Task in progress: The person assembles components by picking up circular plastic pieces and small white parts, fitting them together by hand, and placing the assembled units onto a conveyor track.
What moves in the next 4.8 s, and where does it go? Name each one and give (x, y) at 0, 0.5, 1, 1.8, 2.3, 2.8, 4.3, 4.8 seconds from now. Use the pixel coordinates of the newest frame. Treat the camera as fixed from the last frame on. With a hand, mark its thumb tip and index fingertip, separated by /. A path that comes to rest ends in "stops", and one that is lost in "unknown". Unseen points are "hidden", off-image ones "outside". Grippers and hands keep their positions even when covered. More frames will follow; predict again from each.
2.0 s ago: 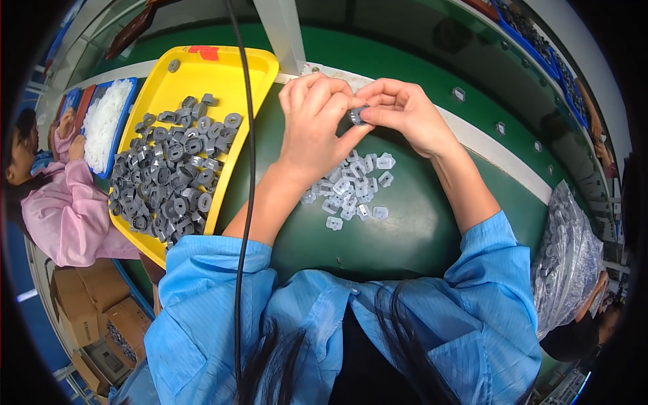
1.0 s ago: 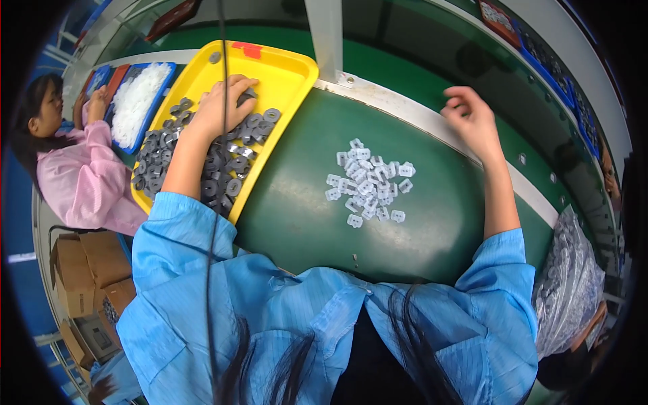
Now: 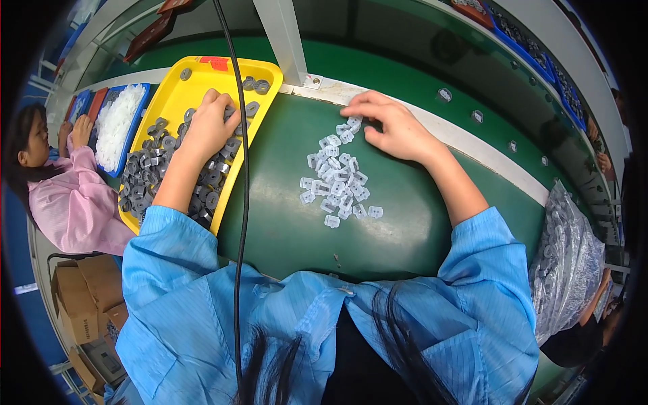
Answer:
gray circular plastic piece: hidden (301, 89) (348, 103) (341, 103) (335, 94) (364, 110) (371, 106) (428, 87)
gray circular plastic piece: hidden hidden hidden (334, 114) (317, 108) (337, 121) (343, 119) (335, 97)
small white plastic insert: (354, 122) (367, 133) (353, 98) (348, 108) (350, 104) (350, 113) (357, 110) hidden
left hand: (237, 113)/(228, 107) (318, 97)/(305, 89) (354, 118)/(348, 95) (353, 118)/(348, 93) (340, 107)/(341, 100) (351, 128)/(355, 101) (360, 130)/(361, 95) (343, 110)/(339, 92)
right hand: (368, 128)/(353, 115) (370, 124)/(368, 114) (363, 98)/(363, 100) (356, 109)/(358, 108) (358, 102)/(363, 102) (362, 113)/(365, 107) (363, 112)/(358, 101) (424, 85)/(430, 74)

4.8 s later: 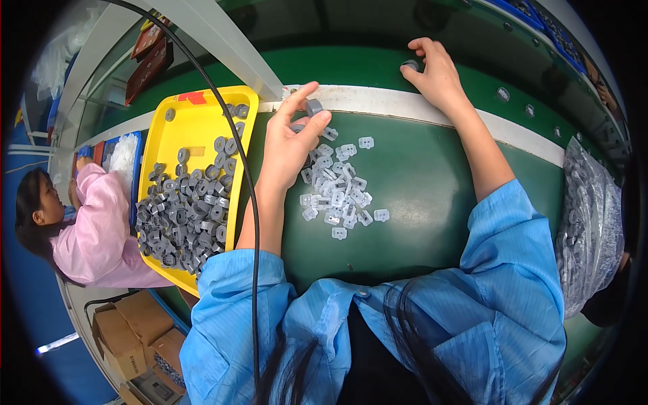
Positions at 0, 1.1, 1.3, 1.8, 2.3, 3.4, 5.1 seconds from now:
gray circular plastic piece: (411, 67) (428, 69) stops
gray circular plastic piece: (313, 106) (330, 109) (328, 114) (342, 124) (355, 101) (450, 75) (450, 75)
gray circular plastic piece: hidden hidden hidden hidden hidden (311, 107) (342, 126)
gray circular plastic piece: hidden hidden hidden hidden hidden (305, 121) (333, 132)
left hand: (326, 115)/(318, 97) (340, 122)/(322, 101) (341, 122)/(323, 104) (352, 134)/(340, 112) (325, 135)/(335, 90) (327, 115)/(313, 97) (352, 137)/(350, 110)
right hand: (407, 65)/(411, 51) (338, 101)/(338, 102) (334, 107)/(333, 107) (346, 118)/(345, 117) (357, 96)/(354, 91) (361, 129)/(360, 119) (349, 125)/(344, 115)

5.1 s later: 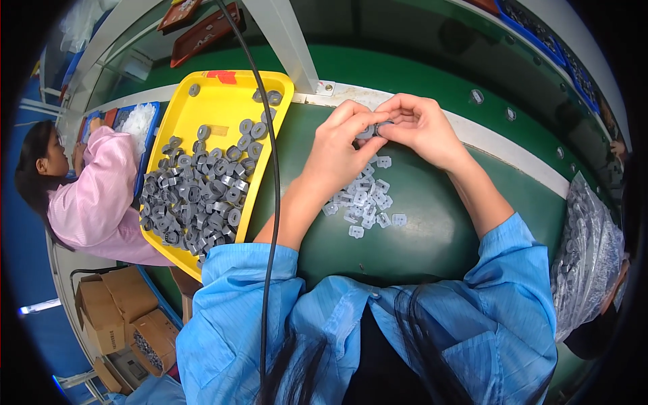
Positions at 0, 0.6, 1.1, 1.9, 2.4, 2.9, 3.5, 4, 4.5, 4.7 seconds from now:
gray circular plastic piece: (381, 128) (383, 112) (425, 83) (486, 100) stops
gray circular plastic piece: (364, 133) (366, 110) (351, 105) (366, 116) (381, 126) (374, 134) (439, 84) (455, 89) stops
gray circular plastic piece: hidden hidden hidden hidden hidden hidden (276, 96) (262, 96) (327, 78) (349, 96)
gray circular plastic piece: hidden hidden hidden hidden hidden hidden hidden hidden (317, 100) (338, 114)
left hand: (381, 140)/(385, 114) (354, 107)/(358, 96) (336, 98)/(339, 88) (371, 124)/(354, 106) (380, 130)/(374, 110) (379, 144)/(385, 122) (275, 105)/(273, 90) (272, 107)/(256, 103) (311, 85)/(316, 82) (340, 100)/(347, 94)
right hand: (381, 128)/(377, 118) (383, 122)/(385, 111) (423, 83)/(427, 76) (370, 114)/(374, 113) (375, 117)/(374, 116) (381, 134)/(378, 125) (435, 85)/(437, 73) (383, 121)/(385, 108) (384, 125)/(384, 109) (379, 125)/(376, 114)

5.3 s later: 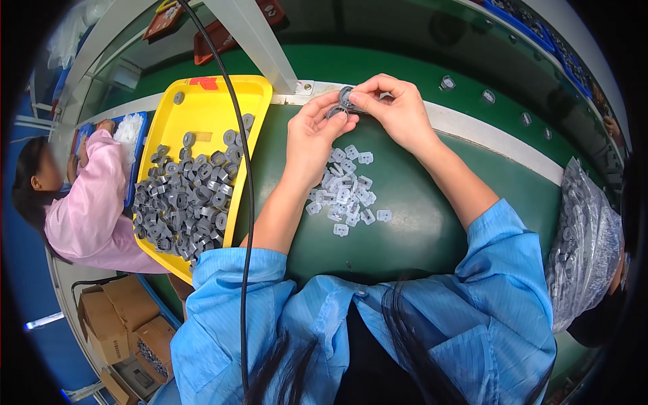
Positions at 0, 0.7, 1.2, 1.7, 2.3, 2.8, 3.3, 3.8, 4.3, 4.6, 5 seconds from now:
gray circular plastic piece: (347, 98) (355, 105) (348, 104) (363, 117) (356, 109) (369, 116) (403, 79) hidden hidden hidden hidden
gray circular plastic piece: (335, 111) (336, 114) (338, 125) (343, 125) (321, 124) (333, 130) (322, 120) (314, 112) (306, 106) (313, 106) (314, 110)
orange plastic tray: (238, 30) (238, 30) (238, 30) (238, 30) (238, 30) (238, 30) (238, 30) (289, 14) (406, 60) (400, 117) (268, 239)
left hand: (344, 114)/(343, 95) (345, 120)/(346, 97) (356, 118)/(340, 98) (361, 130)/(360, 106) (348, 115)/(351, 102) (359, 122)/(361, 111) (321, 108)/(322, 98) (327, 121)/(329, 106) (319, 103)/(311, 85) (321, 95)/(320, 87) (308, 91)/(324, 91)
right hand: (354, 99)/(356, 93) (362, 105)/(362, 99) (354, 104)/(356, 98) (363, 114)/(362, 113) (360, 115)/(356, 106) (365, 123)/(362, 110) (403, 71)/(405, 64) (337, 8)/(349, 14) (488, 46)/(483, 42) (512, 63)/(505, 52) (483, 171)/(452, 151)

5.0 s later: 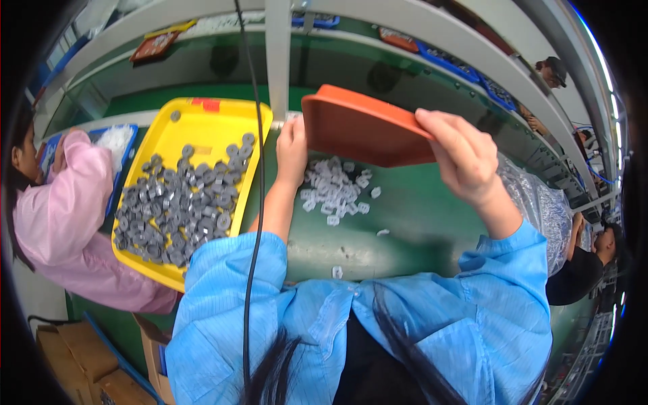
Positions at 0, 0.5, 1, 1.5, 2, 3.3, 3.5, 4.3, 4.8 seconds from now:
gray circular plastic piece: (297, 137) (297, 141) (313, 139) (293, 136) (306, 134) hidden hidden hidden hidden
orange plastic tray: (370, 128) (443, 18) outside hidden hidden hidden hidden hidden hidden
left hand: (297, 120)/(306, 122) (310, 135)/(308, 127) (314, 141)/(308, 124) (311, 132)/(307, 117) (311, 134)/(311, 126) (117, 192)/(119, 186) (142, 169)/(144, 162) (180, 117)/(180, 119) (299, 123)/(293, 115)
right hand: (433, 131)/(420, 112) (515, 34)/(501, 26) outside outside outside (346, 172)/(339, 149) (342, 168)/(336, 148) (336, 133)/(331, 134) (332, 150)/(323, 145)

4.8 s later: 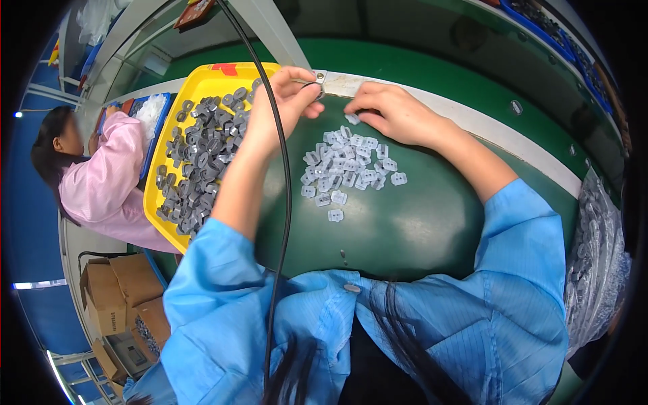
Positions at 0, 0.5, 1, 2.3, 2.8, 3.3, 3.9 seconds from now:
gray circular plastic piece: hidden (322, 95) (299, 93) (343, 99) (352, 113) (361, 106) hidden
small white plastic insert: (352, 117) (363, 110) (364, 109) hidden (353, 113) (360, 106) hidden
left hand: (312, 86)/(308, 76) (335, 105)/(323, 83) (322, 92)/(313, 77) (349, 107)/(341, 86) (360, 126)/(357, 96) (367, 117)/(355, 85) (256, 98)/(260, 81)
right hand: (362, 120)/(352, 113) (361, 110)/(358, 101) (372, 87)/(387, 92) (346, 101)/(353, 98) (356, 107)/(355, 107) (357, 104)/(347, 96) (399, 88)/(393, 74)

